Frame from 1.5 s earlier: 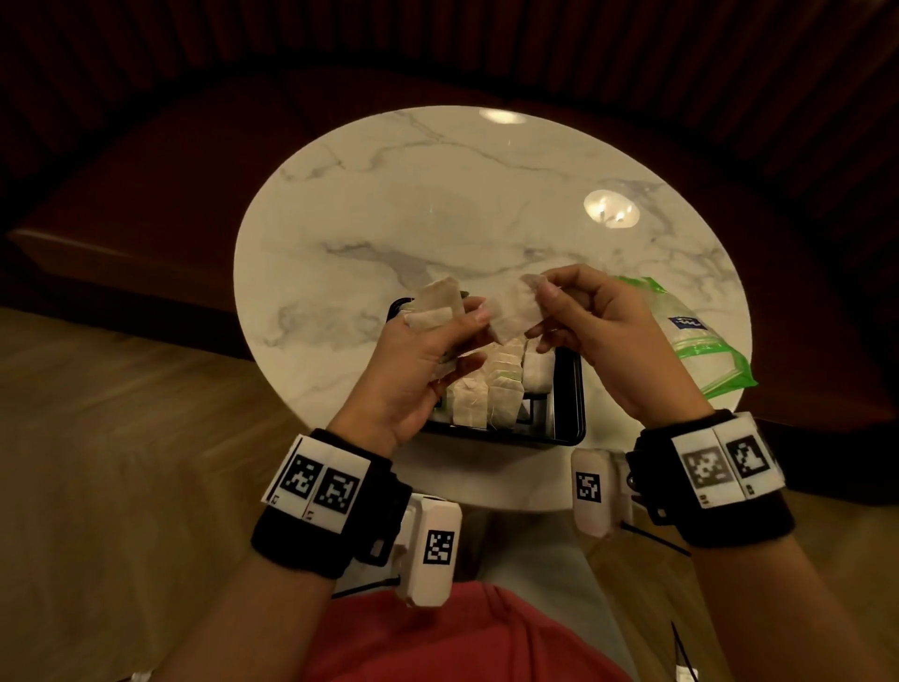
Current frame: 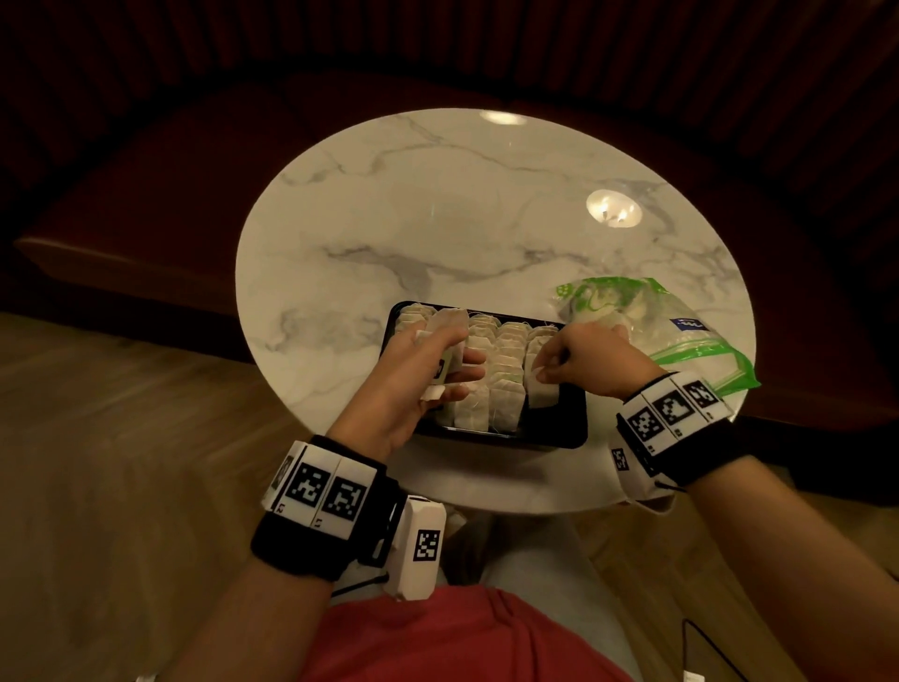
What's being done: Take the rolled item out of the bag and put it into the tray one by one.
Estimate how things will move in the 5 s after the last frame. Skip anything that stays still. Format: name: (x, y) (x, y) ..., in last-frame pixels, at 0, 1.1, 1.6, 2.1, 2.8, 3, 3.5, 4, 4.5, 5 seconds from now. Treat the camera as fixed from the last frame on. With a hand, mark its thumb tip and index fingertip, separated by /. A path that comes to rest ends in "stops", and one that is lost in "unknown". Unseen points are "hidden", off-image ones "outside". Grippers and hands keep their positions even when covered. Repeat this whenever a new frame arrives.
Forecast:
tea bag with green tag: (447, 337) (431, 355) (460, 358) (482, 355) (479, 332) (481, 340) (488, 338) (482, 314) (478, 309) (490, 317)
tea bag with dark tag: hidden hidden hidden hidden (420, 341) (421, 342) (436, 337) (424, 325) (427, 326) (438, 331)
left hand: (467, 324)/(473, 331) (448, 346)/(454, 354) (473, 365)/(491, 357) (483, 360)/(497, 342) (467, 323)/(470, 340) (468, 327)/(467, 343) (478, 324)/(483, 327) (471, 297)/(491, 318) (480, 314)/(477, 306) (489, 322)/(491, 313)
right hand: (536, 370)/(532, 367) (541, 378)/(542, 375) (514, 340)/(507, 340) (499, 340)/(490, 341) (528, 340)/(523, 304) (541, 316)/(542, 283) (517, 326)/(522, 293) (512, 343)/(514, 308) (543, 310)/(527, 308) (519, 306)/(509, 307)

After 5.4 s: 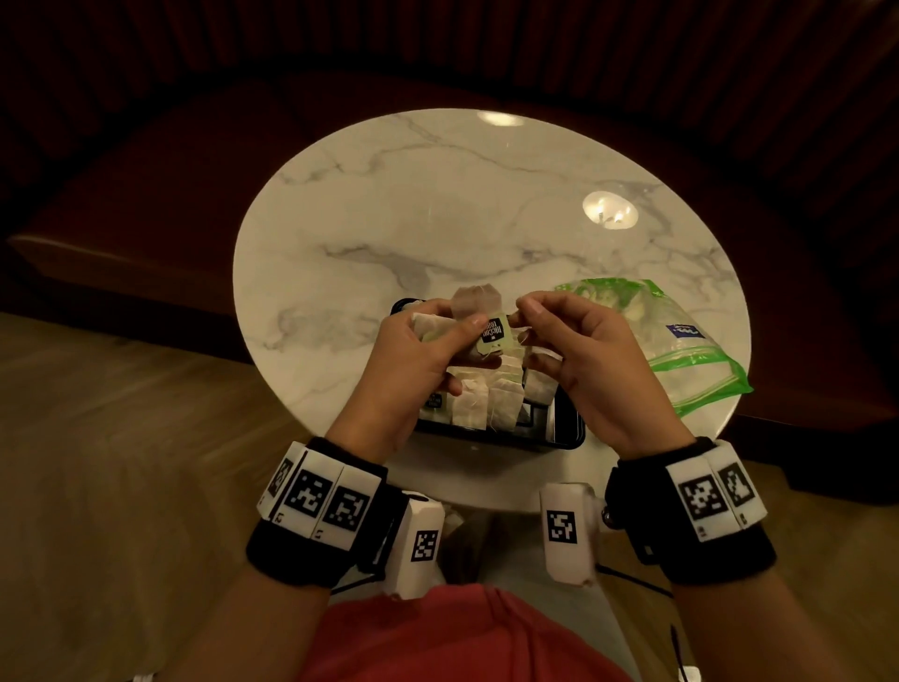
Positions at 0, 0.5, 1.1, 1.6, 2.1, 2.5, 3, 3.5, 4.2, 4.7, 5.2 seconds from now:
tea bag with green tag: (480, 315) (467, 301) (489, 319) (500, 331) (510, 337) (511, 339) (503, 326) (496, 324) (510, 343) (523, 357) (508, 356)
tea bag with dark tag: (433, 326) (419, 318) (438, 322) (450, 323) (460, 326) (461, 328) (454, 319) (449, 317) (454, 322) (462, 328) (448, 326)
left hand: (482, 315)/(483, 313) (470, 304)/(471, 308) (488, 314)/(494, 317) (492, 300)/(508, 328) (508, 310)/(519, 335) (506, 310)/(522, 332) (496, 296)/(510, 300) (483, 293)/(497, 286) (512, 317)/(509, 316) (517, 332)/(519, 331) (506, 305)/(513, 323)
right hand: (525, 308)/(514, 303) (515, 334)/(519, 317) (508, 324)/(523, 295) (511, 306)/(535, 264) (520, 308)/(531, 261) (514, 316)/(521, 280) (498, 365)/(506, 312) (479, 368)/(492, 316) (526, 316)/(536, 278) (527, 319)/(526, 278) (532, 315)/(525, 319)

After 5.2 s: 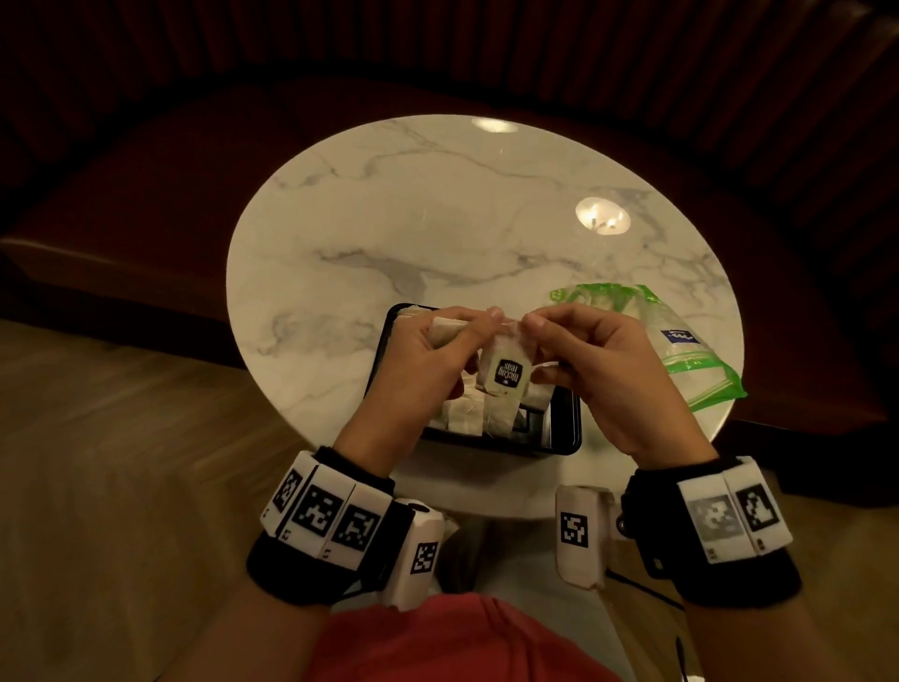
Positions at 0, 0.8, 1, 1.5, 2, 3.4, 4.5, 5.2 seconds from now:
tea bag with green tag: (506, 361) (511, 343) (510, 340) (557, 356) (538, 384) (533, 372) (540, 387) (540, 387)
tea bag with dark tag: (445, 332) (443, 344) (442, 342) (439, 348) (418, 350) (360, 365) (480, 335) (495, 319)
left hand: (504, 311)/(511, 328) (493, 332)/(497, 327) (488, 328)/(494, 325) (478, 335)/(481, 329) (452, 341)/(463, 341) (387, 366)/(386, 345) (474, 345)/(485, 339) (477, 325)/(485, 306)
right hand: (529, 321)/(522, 325) (531, 314)/(534, 297) (557, 293)/(533, 289) (562, 351)/(569, 325) (554, 384)/(549, 381) (537, 396)/(540, 356) (503, 341)/(506, 341) (518, 324)/(511, 314)

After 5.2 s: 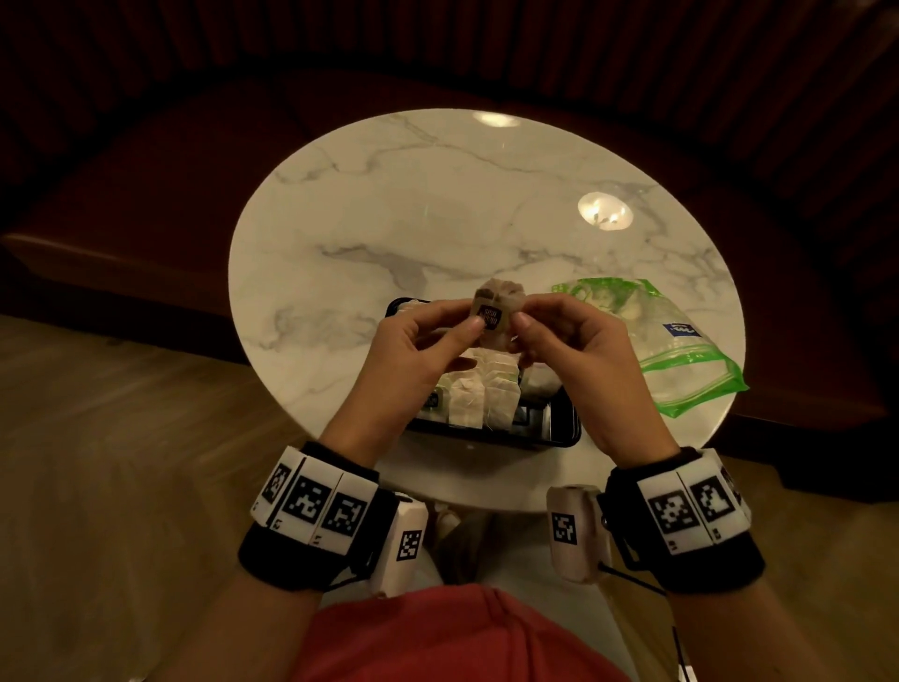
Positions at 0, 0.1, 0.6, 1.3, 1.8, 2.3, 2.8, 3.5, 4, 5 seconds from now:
tea bag with dark tag: (496, 312) (498, 318) (496, 346) (493, 333) (498, 330) (493, 330) (489, 336) (498, 325) (505, 328) (542, 391)
left hand: (477, 319)/(486, 300) (479, 328)/(489, 305) (485, 317)/(495, 308) (479, 325)/(480, 304) (482, 319)/(484, 303) (482, 311)/(492, 292) (486, 327)/(493, 309) (480, 311)/(481, 306) (489, 337)/(497, 320) (387, 356)/(385, 326)
right hand: (518, 318)/(511, 307) (522, 307)/(515, 295) (514, 313)/(507, 304) (514, 326)/(523, 291) (516, 319)/(521, 286) (508, 322)/(505, 296) (525, 315)/(515, 302) (516, 329)/(511, 317) (524, 327)/(522, 315) (544, 382)/(544, 383)

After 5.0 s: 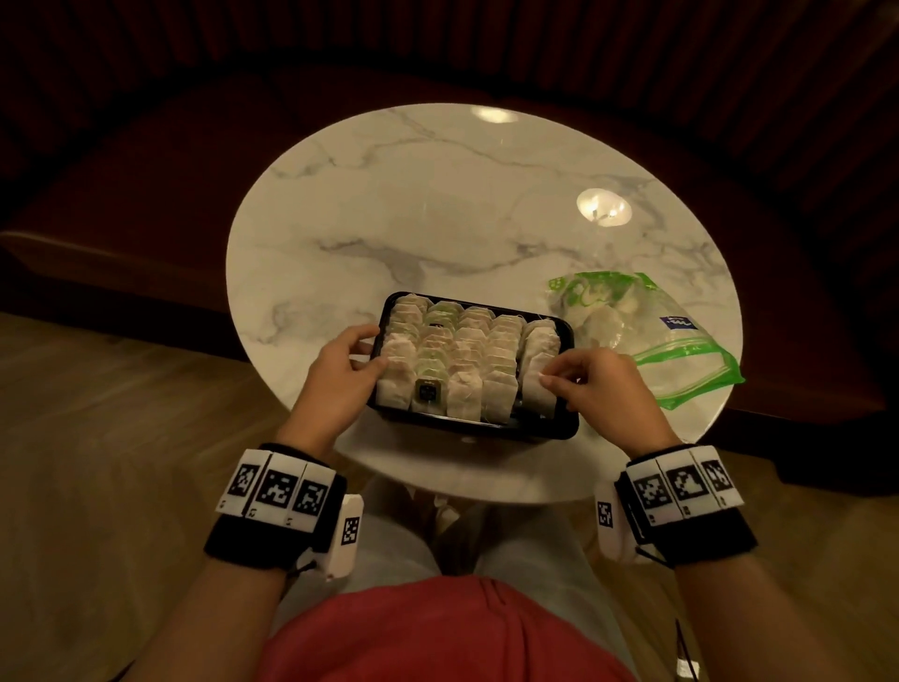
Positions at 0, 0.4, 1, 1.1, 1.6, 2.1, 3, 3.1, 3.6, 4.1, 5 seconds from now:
clear zip bag with green trim: (649, 333) (649, 333) (649, 333) (649, 333) (666, 337) (666, 332) (647, 316) (639, 314) (630, 313) (653, 304) (652, 322)
bunch of tea bags: hidden hidden hidden hidden (613, 318) (613, 318) (598, 302) (588, 297) (584, 299) (633, 325) (661, 318)
left hand: (385, 350)/(383, 320) (386, 361)/(383, 324) (387, 363)/(384, 325) (388, 363)/(385, 325) (468, 333)/(473, 327) (621, 365)/(624, 345) (592, 362)/(621, 344) (590, 363)/(622, 347) (584, 365)/(613, 347) (606, 328)/(626, 297) (605, 264)/(614, 282)
right hand: (542, 375)/(541, 376) (551, 363)/(549, 357) (544, 396)/(542, 373) (535, 390)/(539, 371) (654, 375)/(643, 382) (625, 360)/(630, 340) (590, 320)/(596, 296) (586, 322)/(584, 290) (579, 307)/(576, 288) (633, 323)/(621, 304) (669, 308)/(631, 305)

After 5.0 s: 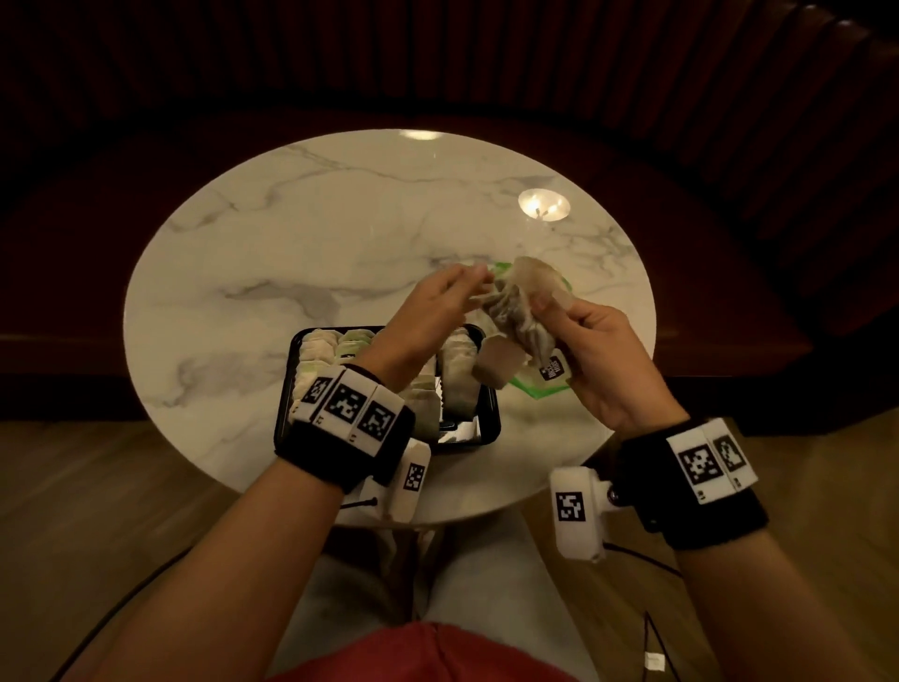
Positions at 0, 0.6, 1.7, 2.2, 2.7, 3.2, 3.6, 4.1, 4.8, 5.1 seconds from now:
bunch of tea bags: (518, 315) (427, 310) (372, 359) (359, 352) (347, 343) (343, 340) (341, 347) (353, 343) (347, 339) (342, 333)
tea bag with pale green tag: hidden hidden hidden (419, 354) (405, 346) (404, 335) (428, 311) (433, 310) (423, 335) (418, 345)
left hand: (482, 269)/(496, 283) (425, 369)/(438, 372) (414, 360)/(423, 348) (395, 357)/(397, 329) (392, 337)/(394, 321) (383, 326)/(396, 314) (397, 328)/(402, 329) (388, 320)/(401, 333) (394, 323)/(400, 333) (384, 315)/(388, 331)
right hand: (541, 302)/(512, 304) (439, 295)/(418, 295) (393, 344)/(414, 343) (440, 350)/(423, 315) (419, 340)/(418, 334) (415, 340)/(411, 328) (440, 323)/(437, 312) (443, 320)/(434, 305) (429, 335)/(417, 312) (424, 342)/(407, 321)

